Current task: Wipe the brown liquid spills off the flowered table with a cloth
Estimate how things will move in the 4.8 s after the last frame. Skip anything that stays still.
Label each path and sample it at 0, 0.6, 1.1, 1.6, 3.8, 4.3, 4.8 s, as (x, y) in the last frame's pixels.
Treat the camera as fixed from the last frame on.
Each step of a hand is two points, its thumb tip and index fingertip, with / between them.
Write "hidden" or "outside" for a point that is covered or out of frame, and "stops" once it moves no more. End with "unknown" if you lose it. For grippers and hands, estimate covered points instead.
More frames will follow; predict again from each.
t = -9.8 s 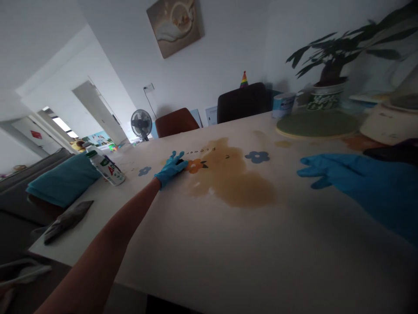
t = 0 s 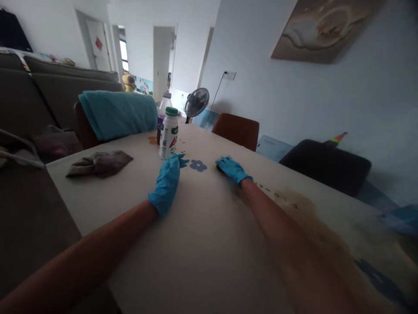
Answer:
black cleaning cloth: (222, 165) (187, 231) hidden hidden outside outside outside
left hand: (177, 153)/(183, 155) (166, 152)/(173, 151) (159, 139)/(175, 140) (168, 145)/(186, 146) unknown
right hand: (208, 165)/(211, 161) (178, 251)/(173, 219) unknown

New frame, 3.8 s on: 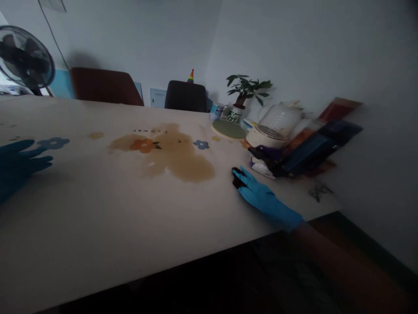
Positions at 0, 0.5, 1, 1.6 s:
black cleaning cloth: (238, 179) (221, 150) (224, 184) (106, 195)
right hand: (238, 185)/(231, 170) (215, 152)/(216, 145) (222, 192)/(215, 175) (102, 212)/(93, 191)

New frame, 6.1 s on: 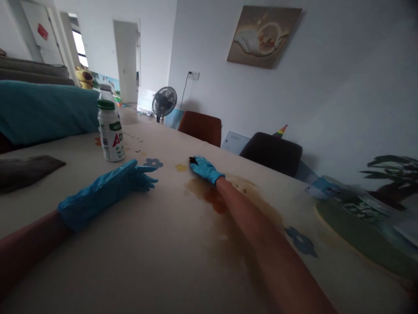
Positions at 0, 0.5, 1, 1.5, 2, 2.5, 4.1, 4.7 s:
black cleaning cloth: hidden hidden (201, 150) (149, 180) (137, 208) (137, 159) (157, 171) (123, 299)

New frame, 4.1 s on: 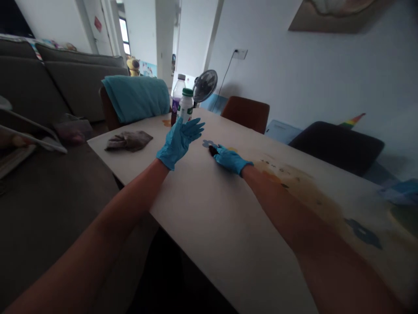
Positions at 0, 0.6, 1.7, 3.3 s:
black cleaning cloth: (214, 152) (214, 227) (139, 182) (213, 166)
left hand: (179, 117)/(198, 116) (185, 98)/(209, 98) (178, 81)/(209, 86) (208, 132)/(226, 136)
right hand: (210, 156)/(206, 147) (223, 236)/(202, 223) (138, 182)/(130, 176) (214, 168)/(207, 162)

